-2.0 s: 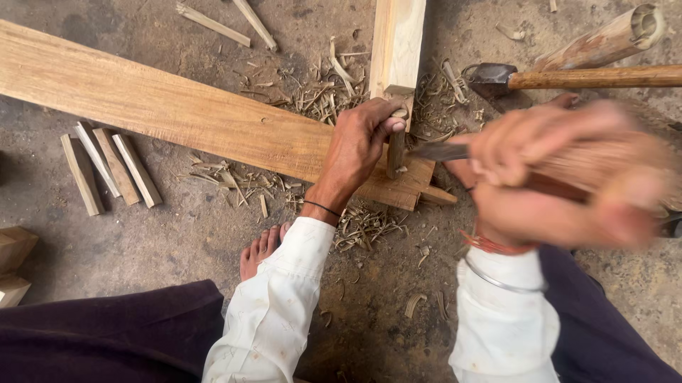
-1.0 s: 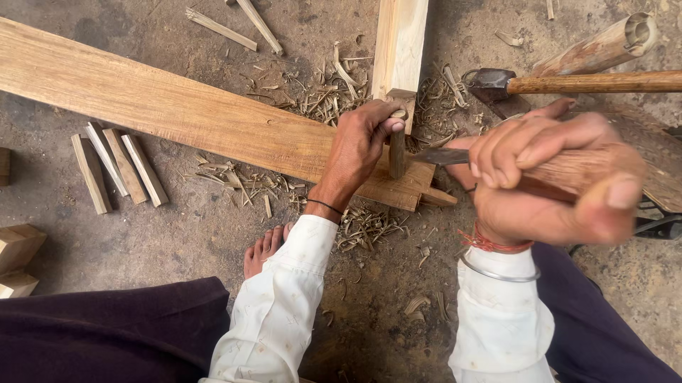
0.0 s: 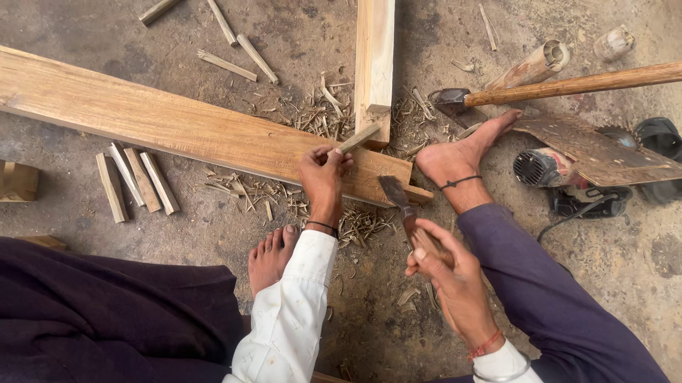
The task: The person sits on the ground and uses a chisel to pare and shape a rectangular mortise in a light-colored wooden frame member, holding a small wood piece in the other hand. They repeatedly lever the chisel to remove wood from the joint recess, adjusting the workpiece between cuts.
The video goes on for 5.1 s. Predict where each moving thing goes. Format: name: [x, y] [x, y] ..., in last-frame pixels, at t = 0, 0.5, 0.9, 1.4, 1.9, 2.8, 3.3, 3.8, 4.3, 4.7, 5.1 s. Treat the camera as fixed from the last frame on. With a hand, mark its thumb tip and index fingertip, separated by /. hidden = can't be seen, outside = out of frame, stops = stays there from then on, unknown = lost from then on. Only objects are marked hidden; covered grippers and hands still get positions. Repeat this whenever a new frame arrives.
wood-handled chisel: [410, 220] [406, 228] [407, 227] [411, 226] [432, 217] [397, 207] [396, 215] [399, 203] [401, 217] [402, 217] [397, 199]
small wooden peg: [355, 140] [358, 142] [354, 131] [373, 139] [373, 135] [377, 138] stops
left hand: [336, 145]/[336, 145] [338, 150]/[344, 153] [340, 149]/[337, 148] [366, 152]/[365, 152] [369, 151]/[368, 154] [373, 170]/[364, 164] [374, 172]/[365, 167] stops
right hand: [421, 251]/[417, 223] [414, 253]/[408, 238] [415, 250]/[410, 239] [414, 252]/[416, 241] [448, 242]/[445, 219] [394, 236]/[401, 208] [393, 236]/[399, 215] [395, 233]/[402, 212] [397, 239]/[405, 216] [397, 236]/[405, 214] [394, 223]/[402, 202]

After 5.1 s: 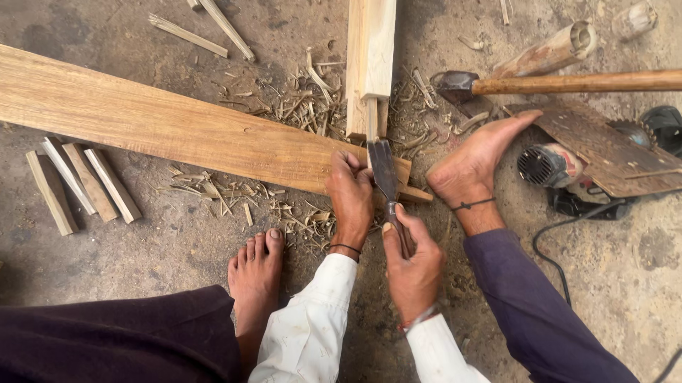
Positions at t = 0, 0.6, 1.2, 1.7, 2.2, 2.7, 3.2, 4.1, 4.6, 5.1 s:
wood-handled chisel: [392, 206] [390, 175] [391, 155] [397, 210] [400, 217] [394, 209] [395, 219] [390, 161] [394, 174] [392, 157]
right hand: [388, 234]/[397, 210] [389, 192]/[397, 174] [387, 169]/[393, 153] [396, 235]/[404, 210] [396, 235]/[402, 211] [392, 230]/[397, 209] [390, 231]/[396, 207] [389, 188]/[396, 170] [393, 191]/[398, 168] [393, 171]/[396, 152]

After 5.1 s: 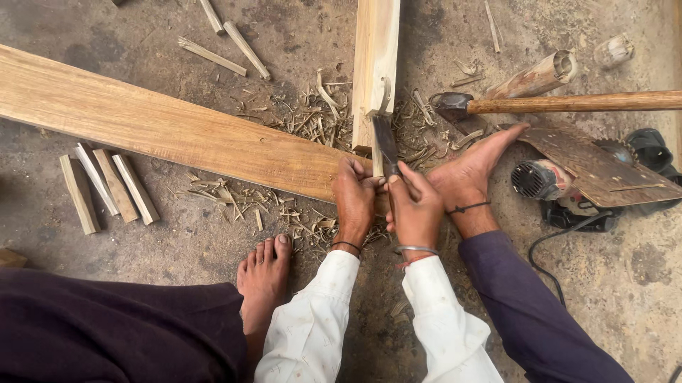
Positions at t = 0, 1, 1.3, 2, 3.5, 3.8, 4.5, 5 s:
wood-handled chisel: [393, 169] [399, 219] [398, 216] [395, 207] [393, 195] [392, 211] [395, 206] [393, 195]
right hand: [394, 181]/[397, 164] [399, 229]/[403, 208] [398, 226]/[400, 205] [394, 216]/[397, 197] [392, 209]/[394, 192] [394, 228]/[396, 208] [393, 217]/[395, 199] [393, 210]/[395, 191]

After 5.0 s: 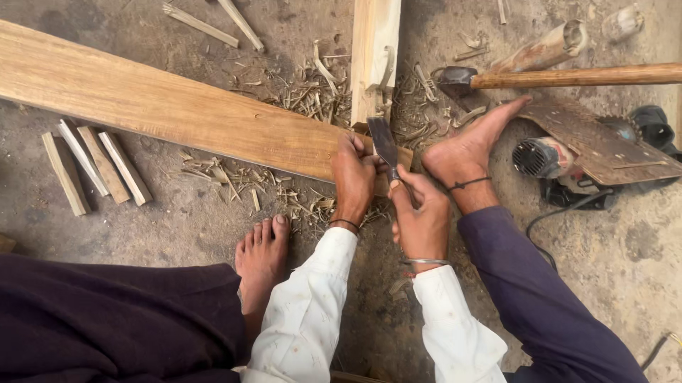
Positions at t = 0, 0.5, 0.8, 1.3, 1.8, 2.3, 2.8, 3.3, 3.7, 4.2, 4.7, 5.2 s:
wood-handled chisel: [393, 173] [393, 182] [394, 180] [395, 182] [393, 161] [390, 145] [416, 163] [399, 168] [397, 157] [398, 170] [395, 153] [395, 150]
right hand: [393, 189]/[395, 169] [393, 197]/[395, 179] [394, 191]/[398, 172] [398, 198]/[398, 179] [394, 176]/[397, 160] [390, 157]/[392, 144] [423, 175]/[427, 161] [400, 187]/[403, 168] [395, 171]/[397, 154] [393, 176]/[403, 157] [396, 170]/[403, 153] [395, 160]/[401, 144]

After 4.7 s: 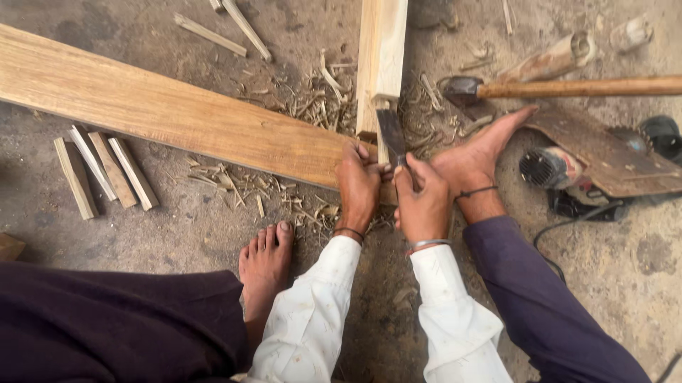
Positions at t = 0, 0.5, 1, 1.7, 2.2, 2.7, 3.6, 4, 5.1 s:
wood-handled chisel: [401, 162] [400, 159] [394, 153] [417, 156] [403, 186] [402, 191] [406, 193] [398, 198] [401, 203]
left hand: [379, 162]/[368, 155] [378, 162]/[367, 154] [378, 162]/[366, 154] [379, 160]/[369, 154] [380, 161]/[382, 141] [375, 160]/[368, 150] [374, 159]/[372, 149] [374, 161]/[368, 152] [375, 167]/[367, 167]
right hand: [401, 179]/[408, 162] [400, 169]/[406, 152] [395, 167]/[400, 155] [428, 165]/[419, 156] [412, 198]/[411, 184] [410, 201]/[408, 189] [410, 205]/[412, 192] [397, 209]/[402, 195] [397, 223]/[404, 206]

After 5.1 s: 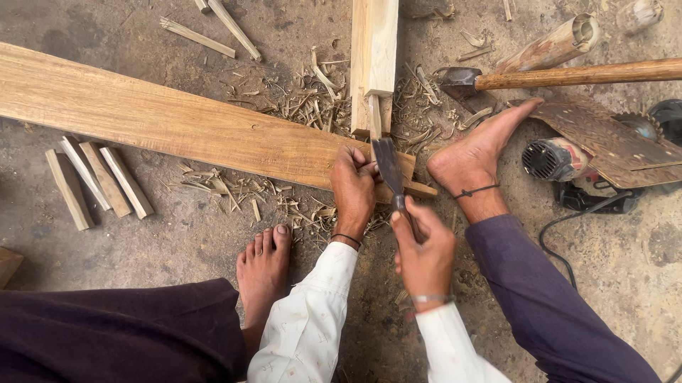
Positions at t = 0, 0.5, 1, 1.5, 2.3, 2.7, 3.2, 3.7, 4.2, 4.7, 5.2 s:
wood-handled chisel: [399, 201] [393, 177] [393, 156] [397, 160] [397, 196] [396, 192] [400, 201] [394, 180] [396, 184] [397, 193] [434, 160]
right hand: [396, 223]/[402, 205] [389, 188]/[393, 174] [390, 169]/[397, 154] [395, 177]/[399, 163] [397, 214]/[400, 199] [395, 206]/[399, 191] [395, 208]/[400, 192] [394, 202]/[398, 187] [393, 191]/[398, 176] [391, 188]/[396, 175] [433, 168]/[435, 159]

